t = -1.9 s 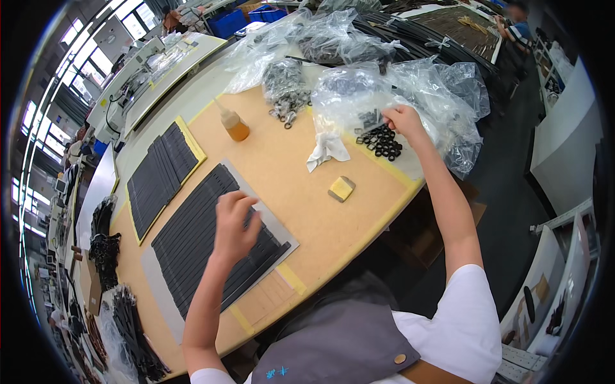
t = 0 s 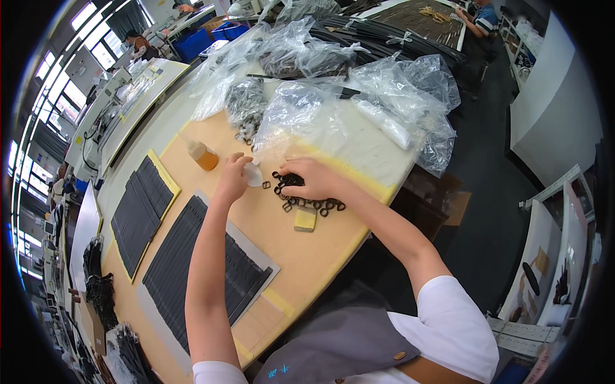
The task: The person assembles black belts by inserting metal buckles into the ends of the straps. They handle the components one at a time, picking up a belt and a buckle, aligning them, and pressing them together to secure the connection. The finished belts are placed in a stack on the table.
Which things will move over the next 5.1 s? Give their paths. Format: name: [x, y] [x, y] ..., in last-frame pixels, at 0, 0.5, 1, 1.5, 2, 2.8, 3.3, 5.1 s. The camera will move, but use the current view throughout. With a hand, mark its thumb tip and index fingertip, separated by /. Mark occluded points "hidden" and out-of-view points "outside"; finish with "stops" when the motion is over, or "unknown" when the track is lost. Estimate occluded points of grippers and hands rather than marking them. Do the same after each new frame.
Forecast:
white paper buckle wrapper: hidden hidden hidden hidden [411, 100] [490, 173] [376, 164] [373, 172]
clear plastic bag with a few dark pieces: [300, 117] [300, 117] [300, 117] [300, 117] [300, 117] [288, 112] [269, 107] [291, 130]
clear plastic bag with white label: [396, 96] [399, 101] [386, 104] [386, 94] [388, 90] [368, 103] stops
left hand: [242, 174]/[252, 160] [252, 171]/[262, 156] [337, 189]/[353, 179] [342, 191]/[356, 181] [352, 190]/[367, 173] [309, 152]/[306, 131] [271, 150]/[258, 134] [345, 182]/[358, 164]
right hand: [289, 188]/[288, 173] [422, 132]/[425, 137] [427, 153]/[421, 144] [402, 115]/[410, 103] [403, 96]/[400, 94] [515, 206]/[505, 176] [402, 182]/[395, 152] [373, 183]/[374, 183]

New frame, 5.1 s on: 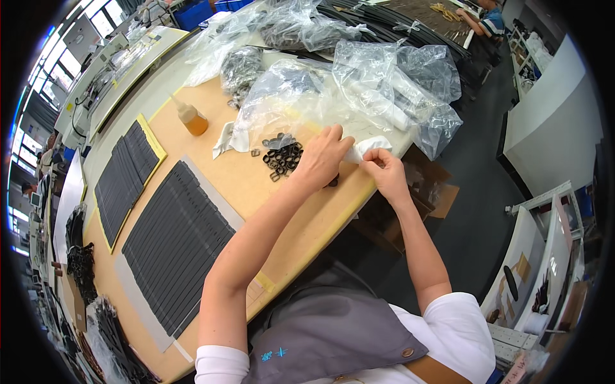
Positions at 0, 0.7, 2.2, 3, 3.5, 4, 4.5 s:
white paper buckle wrapper: [365, 149] [365, 148] [178, 270] [174, 280] [222, 274] [237, 286] [262, 254]
clear plastic bag with white label: [370, 79] [370, 79] outside [466, 94] [514, 168] [446, 154] [439, 185]
left hand: [336, 155]/[352, 138] [348, 164]/[348, 149] [168, 258]/[186, 241] [157, 275]/[172, 256] [202, 260]/[222, 238] [216, 271]/[229, 250] [244, 240]/[259, 224]
right hand: [364, 160]/[365, 160] [359, 164]/[366, 162] outside outside [519, 182]/[525, 179] [441, 180]/[438, 167] [422, 195]/[424, 191]

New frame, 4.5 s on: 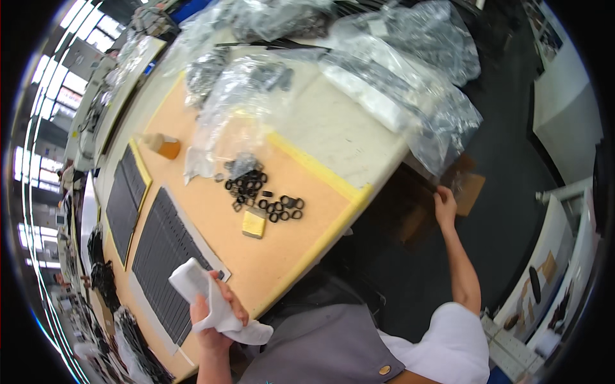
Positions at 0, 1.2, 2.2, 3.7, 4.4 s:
white paper buckle wrapper: [213, 302] [232, 279] [239, 288] [243, 265] [253, 255]
left hand: [193, 292]/[214, 269] [201, 254]/[235, 253] [212, 270]/[237, 257] [204, 251]/[231, 230] [208, 240]/[243, 219]
right hand: [438, 194]/[440, 189] [241, 280]/[242, 275] [238, 283]/[243, 281] [250, 244]/[243, 232] [266, 240]/[255, 225]

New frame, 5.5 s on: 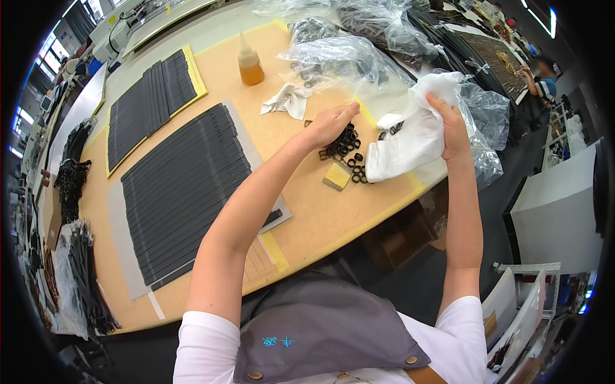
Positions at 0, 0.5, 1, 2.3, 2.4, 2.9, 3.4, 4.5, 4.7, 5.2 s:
white paper buckle wrapper: [415, 132] [393, 121] [372, 111] [383, 90] [394, 74] [451, 69] [463, 197] [378, 278] [369, 281] [375, 265]
bunch of metal buckles: [394, 129] [369, 129] [350, 133] [335, 174] stops
left hand: [354, 103]/[354, 112] [347, 120]/[349, 118] [336, 123]/[338, 124] [308, 120]/[322, 116] [308, 118]/[323, 113] [339, 119]/[365, 106] [435, 209]/[433, 169] [384, 275]/[390, 257] [379, 274]/[377, 255] [376, 272]/[373, 256]
right hand: [429, 93]/[421, 90] [407, 77]/[396, 71] [382, 59]/[371, 57] unknown

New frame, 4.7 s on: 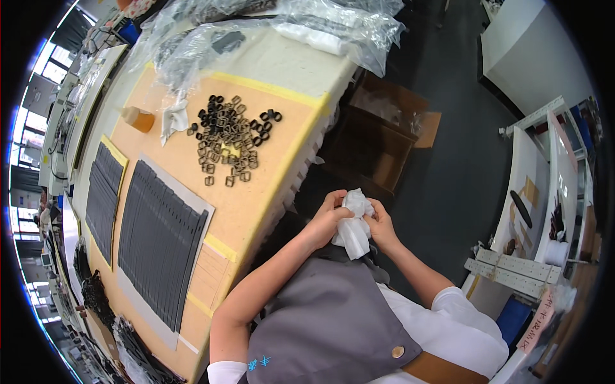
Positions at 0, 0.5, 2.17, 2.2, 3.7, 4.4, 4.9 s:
small yellow block: [230, 152] [230, 152] [230, 152] [230, 152] hidden [226, 145] [263, 84]
white paper buckle wrapper: [354, 223] [358, 202] hidden hidden hidden hidden hidden
bunch of metal buckles: [226, 149] [226, 149] [226, 149] [226, 149] [226, 138] [234, 145] [241, 133]
left hand: [352, 211]/[345, 193] [351, 210]/[343, 195] [305, 197]/[307, 177] [305, 195]/[307, 176] [258, 173]/[244, 138] [254, 166]/[216, 140] [244, 161]/[211, 135]
right hand: [361, 215]/[362, 201] [364, 208]/[367, 190] [346, 149]/[348, 142] [347, 156]/[347, 149] [274, 150]/[262, 100] [240, 151]/[239, 132] [262, 77]/[269, 68]

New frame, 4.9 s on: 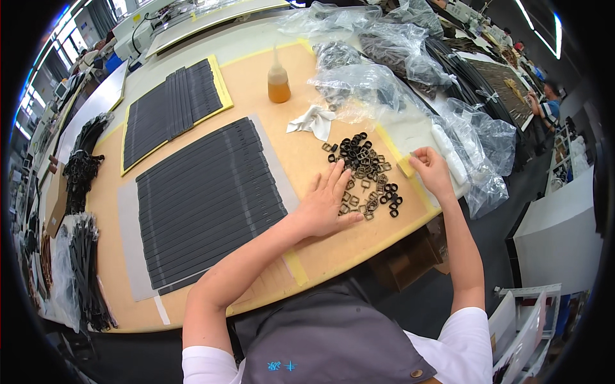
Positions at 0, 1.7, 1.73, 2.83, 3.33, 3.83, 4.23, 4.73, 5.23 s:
small yellow block: [407, 165] [428, 175] [428, 175] hidden hidden hidden hidden hidden hidden
translucent bag of black parts: [61, 276] [61, 276] [61, 276] [61, 276] [61, 276] [67, 287] [76, 284] stops
left hand: [359, 212]/[343, 167] [358, 252]/[378, 229] [358, 254]/[379, 231] [372, 293]/[366, 292] [83, 278]/[74, 269] [88, 288]/[86, 289] [76, 285]/[76, 287] [78, 277]/[71, 280] [76, 278]/[75, 278]
right hand: [408, 158]/[413, 154] [309, 202]/[313, 197] [309, 205]/[313, 200] [220, 345]/[222, 345] [182, 347]/[182, 343] [170, 336]/[169, 337] [160, 322]/[159, 324] [160, 319]/[159, 320] [156, 320]/[155, 320]

